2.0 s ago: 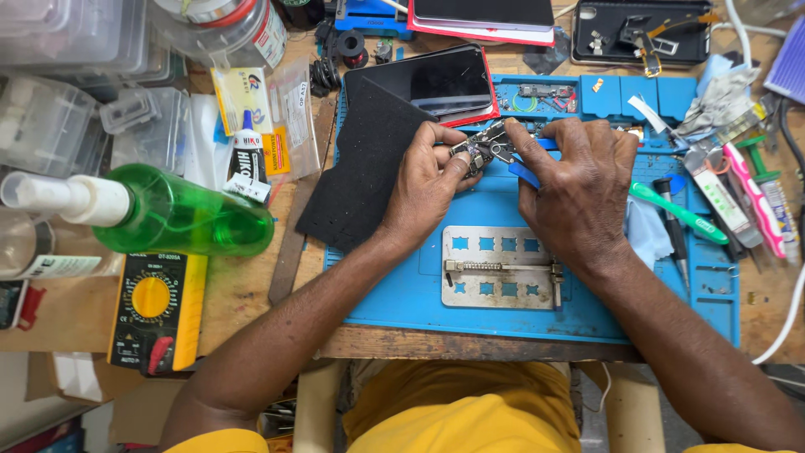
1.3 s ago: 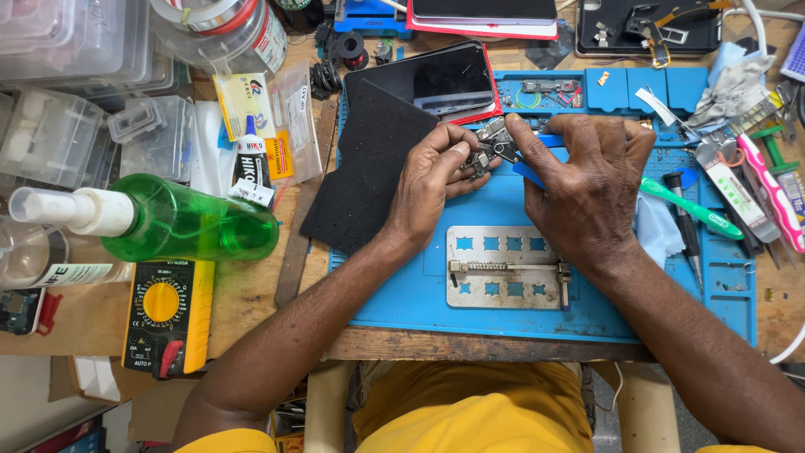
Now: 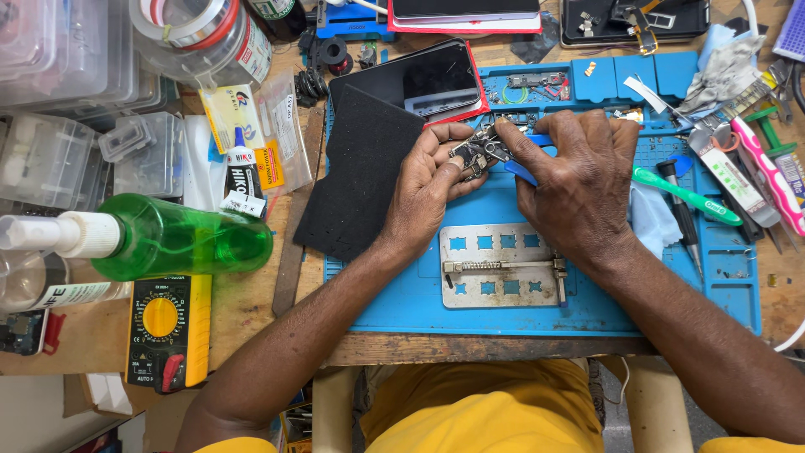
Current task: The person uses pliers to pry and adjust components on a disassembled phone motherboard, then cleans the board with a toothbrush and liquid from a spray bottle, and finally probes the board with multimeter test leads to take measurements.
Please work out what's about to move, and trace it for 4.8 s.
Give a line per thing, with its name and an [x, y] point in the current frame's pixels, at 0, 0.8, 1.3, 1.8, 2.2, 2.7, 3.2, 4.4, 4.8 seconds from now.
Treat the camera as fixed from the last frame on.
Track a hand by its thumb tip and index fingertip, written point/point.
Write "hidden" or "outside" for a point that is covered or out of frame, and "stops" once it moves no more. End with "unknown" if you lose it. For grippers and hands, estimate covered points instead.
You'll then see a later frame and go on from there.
phone motherboard: [482, 150] [475, 148] [473, 149] [471, 152] [474, 163] [476, 175] [475, 182] [459, 209] [459, 213]
blue-handled pliers: [518, 161] [511, 158] [509, 157] [508, 159] [510, 172] [512, 184] [511, 190] [495, 212] [493, 215]
left hand: [456, 158]/[469, 130] [453, 155]/[465, 128] [450, 155]/[463, 131] [449, 158]/[461, 134] [452, 169]/[464, 145] [452, 180]/[466, 155] [454, 186]/[467, 163] [436, 201]/[454, 187] [433, 204]/[453, 191]
right hand: [520, 160]/[502, 131] [515, 158]/[495, 125] [514, 154]/[491, 123] [513, 153]/[491, 128] [515, 170]/[493, 142] [517, 179]/[495, 153] [513, 184]/[496, 163] [492, 203]/[478, 189] [495, 206]/[478, 195]

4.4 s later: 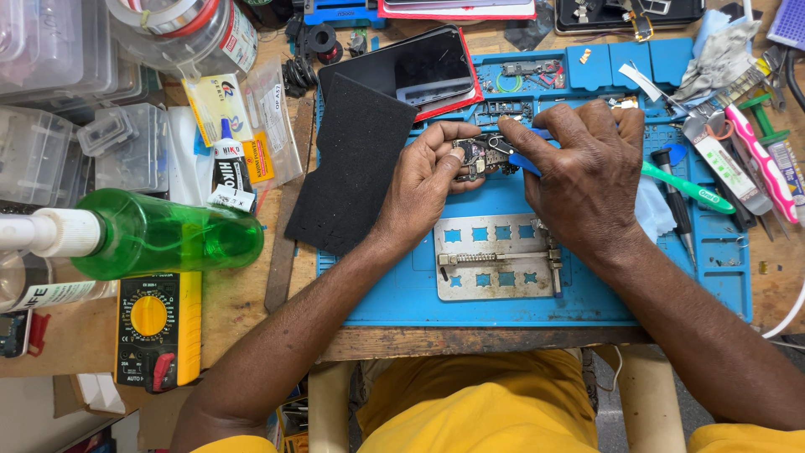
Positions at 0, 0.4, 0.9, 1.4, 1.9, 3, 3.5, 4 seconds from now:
phone motherboard: [483, 156] [482, 160] [453, 179] [425, 182] [490, 268] [457, 241] [460, 238] [463, 236]
blue-handled pliers: [523, 156] [521, 160] [496, 181] [472, 203] [537, 244] [509, 259] stops
left hand: [459, 147]/[477, 133] [455, 150]/[476, 137] [425, 168]/[438, 153] [403, 187]/[407, 172] [480, 281]/[473, 272] [473, 268]/[464, 218] [473, 267]/[464, 213] [475, 269]/[468, 212]
right hand: [519, 148]/[507, 129] [523, 151]/[506, 137] [500, 180]/[479, 160] [459, 203]/[448, 172] [508, 256]/[506, 229] [504, 263]/[496, 243] stops

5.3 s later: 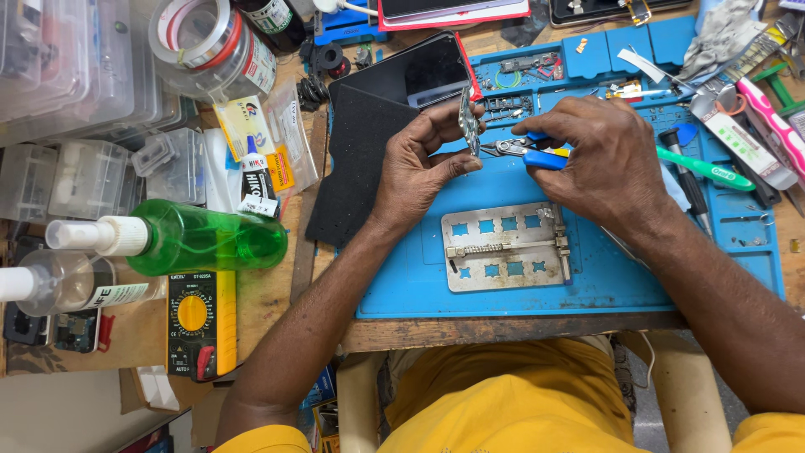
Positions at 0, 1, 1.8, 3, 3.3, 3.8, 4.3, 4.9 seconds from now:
phone motherboard: [469, 122] [476, 119] [487, 142] [399, 111] [410, 109] [427, 120] [430, 129] [428, 129]
blue-handled pliers: [535, 151] [540, 149] [546, 160] [510, 110] [489, 91] stops
left hand: [487, 162]/[477, 97] [497, 149]/[484, 90] [500, 163]/[495, 115] [396, 132]/[403, 89] [405, 132]/[415, 92] [422, 139]/[430, 109] [417, 146]/[428, 111] [410, 147]/[420, 109]
right hand: [529, 163]/[520, 134] [537, 157]/[530, 129] [539, 167]/[538, 142] [489, 129]/[506, 91] [460, 115]/[460, 92] [448, 139]/[447, 111] [453, 139]/[451, 118] [459, 144]/[453, 110]

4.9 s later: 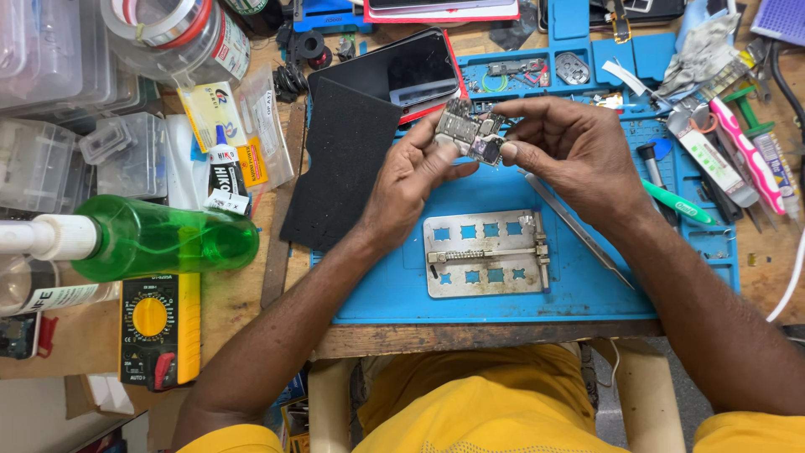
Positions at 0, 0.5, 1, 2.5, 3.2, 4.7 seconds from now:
phone motherboard: [472, 132] [524, 145] [496, 145] [575, 283] [578, 280] [608, 260]
metal circuit board holder: [485, 254] [485, 254] [485, 254] [516, 187] [582, 217] [582, 217]
metal tweezers: [579, 230] [579, 230] [579, 230] [579, 230] outside outside
left hand: [453, 153]/[461, 108] [515, 147]/[501, 82] [513, 161]/[485, 109] [621, 387]/[578, 298] [600, 365]/[570, 296] unknown
right hand: [507, 153]/[501, 111] [592, 106]/[580, 66] [718, 191]/[720, 145] outside outside outside

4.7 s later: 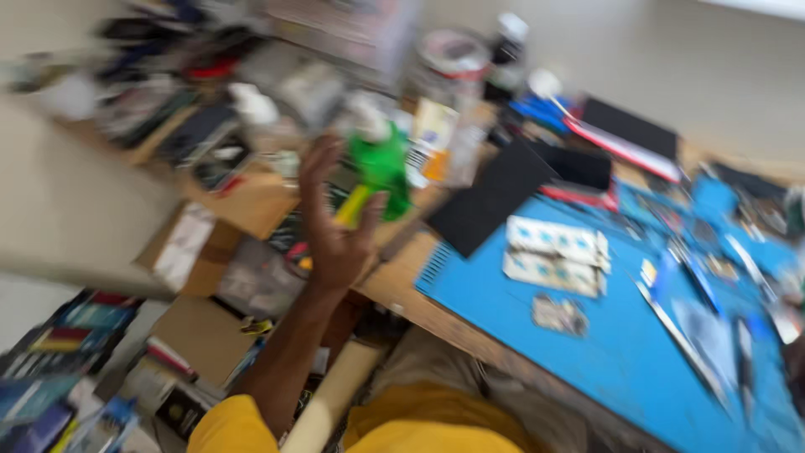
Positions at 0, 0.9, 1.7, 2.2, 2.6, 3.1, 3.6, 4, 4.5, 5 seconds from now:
green and white toothbrush: hidden [448, 285] [438, 193] [406, 189] [399, 186] [402, 185] [402, 190] [404, 189] [617, 357] [647, 343]
green spray bottle: [379, 164] [379, 164] [379, 164] [379, 164] [373, 166] [375, 169] [373, 172] [374, 175] [416, 197] [452, 217]
left hand: [379, 195]/[343, 154] [311, 217]/[334, 209] [294, 93]/[320, 79] [377, 171]/[337, 97] [371, 132]/[342, 88] [371, 131]/[347, 96] [371, 134]/[343, 94] [367, 138]/[344, 91] unknown
right hand: [754, 305]/[753, 288] [446, 327]/[417, 323] [421, 238]/[405, 220] [381, 230]/[390, 188] [373, 221]/[377, 172] [375, 223]/[378, 176] [378, 223]/[376, 181] [382, 223]/[376, 179] [607, 406]/[603, 358] [635, 374]/[636, 342]

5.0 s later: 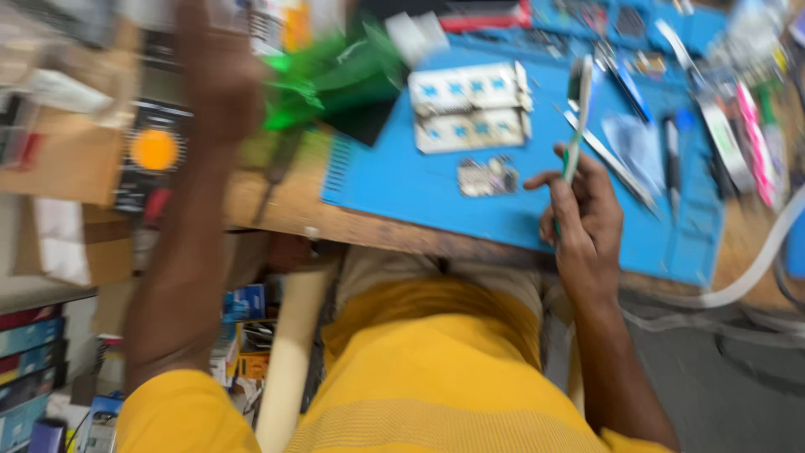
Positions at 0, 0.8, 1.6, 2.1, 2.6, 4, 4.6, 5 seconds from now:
phone motherboard: [487, 177] [487, 177] [487, 177] [487, 177] [487, 177] [504, 156] stops
green and white toothbrush: [574, 151] [347, 60] [551, 101] [633, 150] [631, 196] [585, 165] [595, 161] [601, 154]
green spray bottle: [342, 76] [261, 70] hidden hidden [232, 73] stops
left hand: outside [25, 7]/outside unknown
right hand: [562, 184]/[560, 153] [345, 95]/[333, 43] [547, 138]/[546, 83] [631, 163]/[624, 151] [620, 199]/[618, 181] [554, 174]/[544, 163] [565, 171]/[554, 162] [563, 164]/[556, 157]

